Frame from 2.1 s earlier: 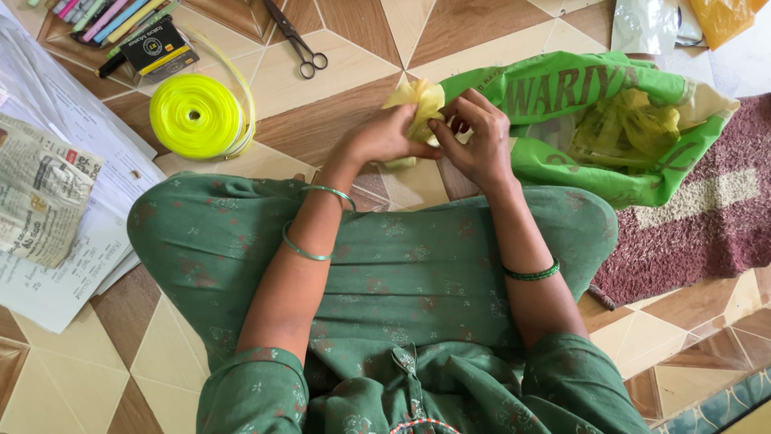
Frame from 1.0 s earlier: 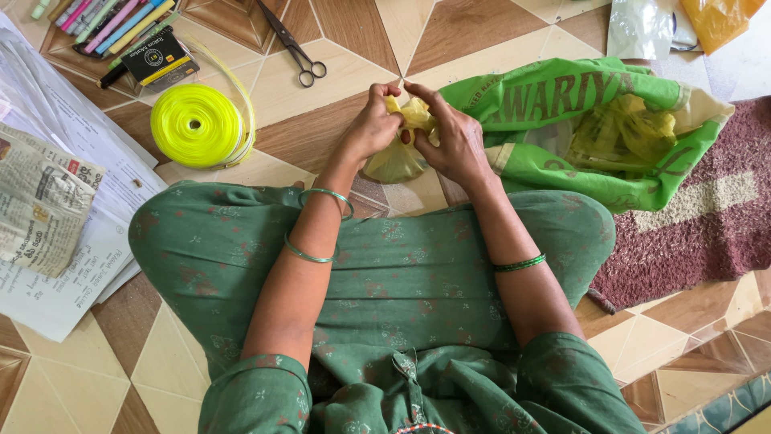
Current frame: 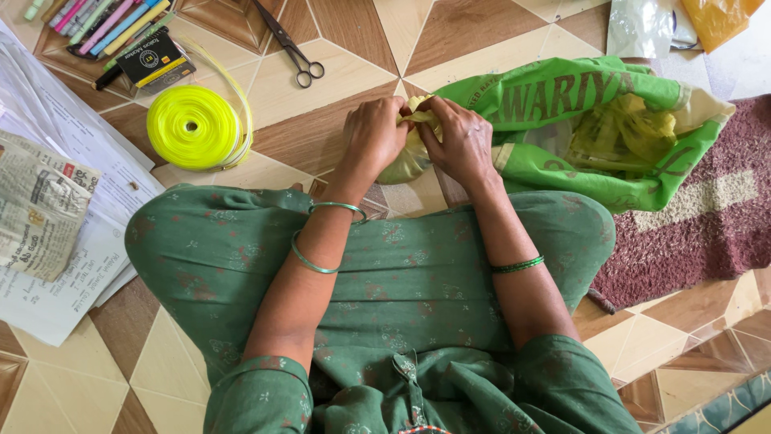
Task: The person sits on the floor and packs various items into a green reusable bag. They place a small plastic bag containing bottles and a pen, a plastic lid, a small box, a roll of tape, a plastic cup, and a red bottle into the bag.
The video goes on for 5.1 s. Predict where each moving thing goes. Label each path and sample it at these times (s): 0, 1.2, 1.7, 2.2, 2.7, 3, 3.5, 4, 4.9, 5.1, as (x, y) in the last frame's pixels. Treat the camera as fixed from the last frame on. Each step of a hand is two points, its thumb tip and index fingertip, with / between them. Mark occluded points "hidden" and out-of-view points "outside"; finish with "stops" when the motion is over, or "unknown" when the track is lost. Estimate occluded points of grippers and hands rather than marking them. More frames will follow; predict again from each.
small yellow plastic bag with contents: (410, 145) (410, 138) (423, 131) (445, 124) (613, 138) (595, 130) (613, 140) stops
green reusable bag: (584, 133) (584, 133) (584, 133) (584, 133) (584, 133) (563, 134) (575, 137) (615, 127) (580, 143) (578, 139)
left hand: (411, 123)/(405, 116) (411, 104)/(386, 101) (407, 117)/(384, 118) (431, 131)/(432, 119) (438, 119)/(433, 83) (433, 139)/(428, 108) (470, 141)/(441, 118) (542, 78)/(527, 59) (438, 138)/(425, 104) (442, 148)/(436, 105)
right hand: (422, 124)/(426, 111) (431, 112)/(437, 120) (468, 98)/(473, 107) (436, 139)/(447, 106) (622, 134)/(639, 129) (587, 144)/(609, 129) (636, 162)/(721, 159) (684, 175)/(738, 190) (471, 150)/(477, 109) (468, 144)/(471, 107)

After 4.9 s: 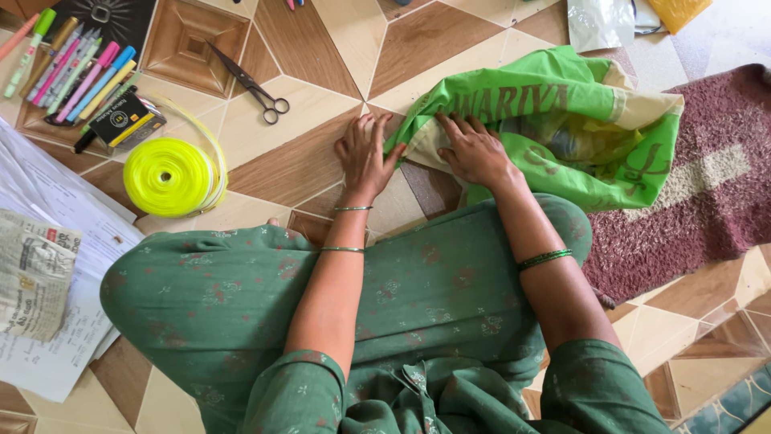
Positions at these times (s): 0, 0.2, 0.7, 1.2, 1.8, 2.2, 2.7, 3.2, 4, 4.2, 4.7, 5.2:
green reusable bag: (548, 130) (546, 126) (536, 122) (547, 118) (547, 118) (547, 118) (533, 124) (521, 121) (525, 119) (526, 116) (520, 116) (535, 124)
blue plastic cup: hidden hidden hidden hidden (408, 19) (494, 107) (505, 136) (548, 86) (468, 100) (472, 108) (475, 106) (474, 114)
left hand: (407, 145)/(389, 114) (413, 154)/(400, 114) (406, 149)/(395, 120) (407, 147)/(391, 114) (415, 145)/(397, 113) (418, 143)/(394, 104) (456, 174)/(477, 142) (435, 148)/(447, 149) (424, 131)/(419, 108) (420, 132)/(421, 95) (419, 124)/(412, 87) (431, 156)/(420, 125)
right hand: (440, 152)/(440, 112) (436, 146)/(434, 110) (424, 127)/(421, 120) (403, 26)/outside (408, 34)/(398, 14) (522, 108)/(519, 85) (535, 132)/(532, 120) (565, 109)/(576, 90) (489, 127)/(485, 113) (501, 124)/(495, 111) (496, 130)/(488, 116) (492, 133)/(485, 122)

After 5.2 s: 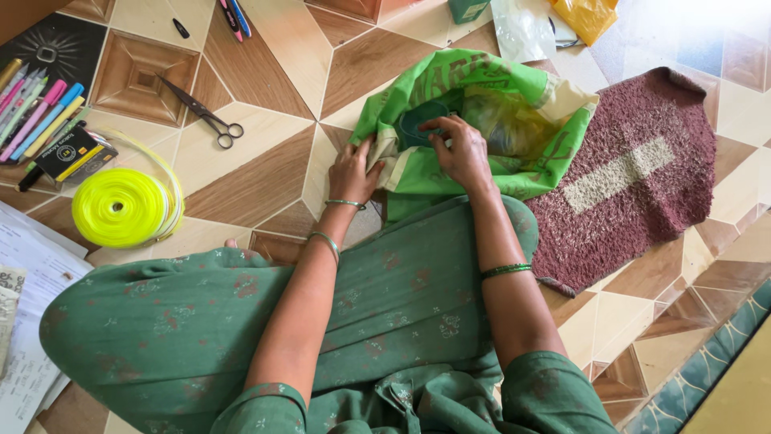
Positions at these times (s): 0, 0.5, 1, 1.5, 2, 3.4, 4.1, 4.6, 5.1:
small dark pen with white tip: hidden hidden hidden hidden (372, 13) (348, 55) hidden hidden hidden
left hand: (383, 165)/(370, 136) (383, 165)/(360, 127) (382, 165)/(361, 130) (376, 164)/(357, 130) (382, 162)/(359, 127) (170, 65)/(178, 44) (340, 137)/(330, 103) (350, 161)/(350, 131) (359, 157)/(353, 129)
right hand: (433, 138)/(425, 128) (426, 131)/(417, 121) (393, 34)/(384, 22) (388, 16)/(379, 5) (375, 42)/(371, 27) (310, 293)/(237, 271) (305, 222)/(305, 210) (350, 58)/(353, 41) unknown

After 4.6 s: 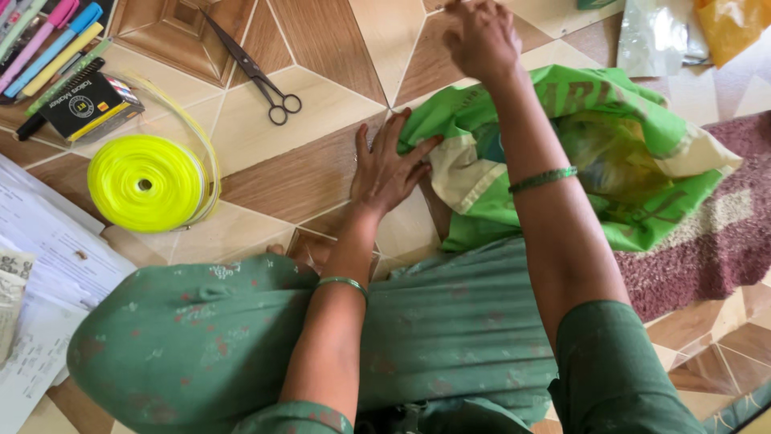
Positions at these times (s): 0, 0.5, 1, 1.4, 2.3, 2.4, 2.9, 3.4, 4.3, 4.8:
green bottle: hidden hidden hidden outside outside outside outside outside (541, 31) (544, 102)
left hand: (428, 167)/(437, 134) (440, 165)/(440, 131) (436, 177)/(441, 144) (463, 205)/(468, 169) (481, 193)/(494, 162) (483, 192)/(494, 161) (484, 189)/(492, 154) (489, 193)/(496, 158) (487, 188)/(493, 153) (496, 198)/(494, 162)

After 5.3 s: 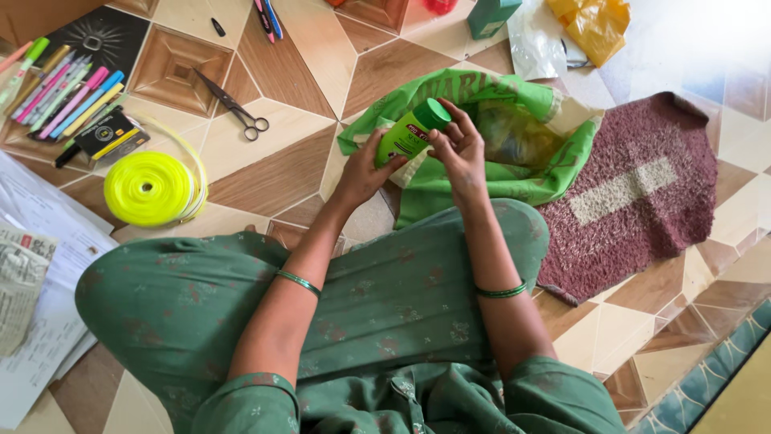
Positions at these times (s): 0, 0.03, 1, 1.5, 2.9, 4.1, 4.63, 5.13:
green reusable bag: (482, 142) (482, 142) (482, 142) (482, 142) (482, 142) (482, 142) (470, 132) (485, 123)
green bottle: (411, 133) (411, 134) (416, 130) (478, 113) stops
small teal box: (493, 16) (493, 16) (493, 16) (493, 16) (493, 16) hidden (516, 111) (467, 153)
left hand: (405, 159)/(392, 132) (405, 161)/(392, 133) (401, 159)/(389, 124) (400, 170)/(421, 128) (407, 180)/(405, 129) (400, 171)/(397, 124) (408, 165)/(418, 156) (430, 171)/(437, 171)
right hand: (430, 132)/(437, 105) (429, 133)/(434, 107) (441, 117)/(443, 100) (489, 136)/(490, 109) (485, 68)/(478, 57) unknown

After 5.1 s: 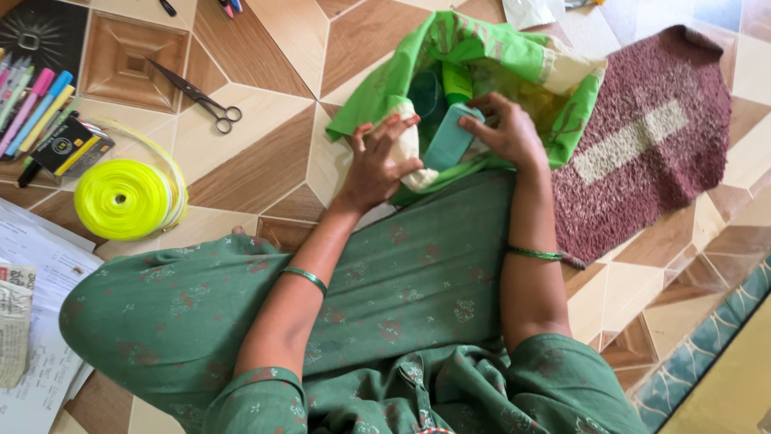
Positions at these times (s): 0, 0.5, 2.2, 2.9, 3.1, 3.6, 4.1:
green reusable bag: (470, 102) (476, 103) (464, 100) (482, 120) (481, 118) (476, 107) (481, 112)
small teal box: (453, 136) (440, 120) (453, 124) stops
pink bottle: hidden hidden outside (505, 88) (501, 77) (495, 79) (473, 67)
left hand: (413, 166)/(420, 165) (397, 138)/(410, 132) (385, 149)/(382, 108) (366, 96)/(356, 78) (381, 92)/(364, 82) (385, 33)/(377, 38) (435, 94)/(431, 90)
right hand: (461, 117)/(474, 97) (431, 128)/(448, 98) outside (538, 79)/(558, 62) (528, 84)/(545, 72) (528, 96)/(533, 85) (457, 103)/(459, 82)

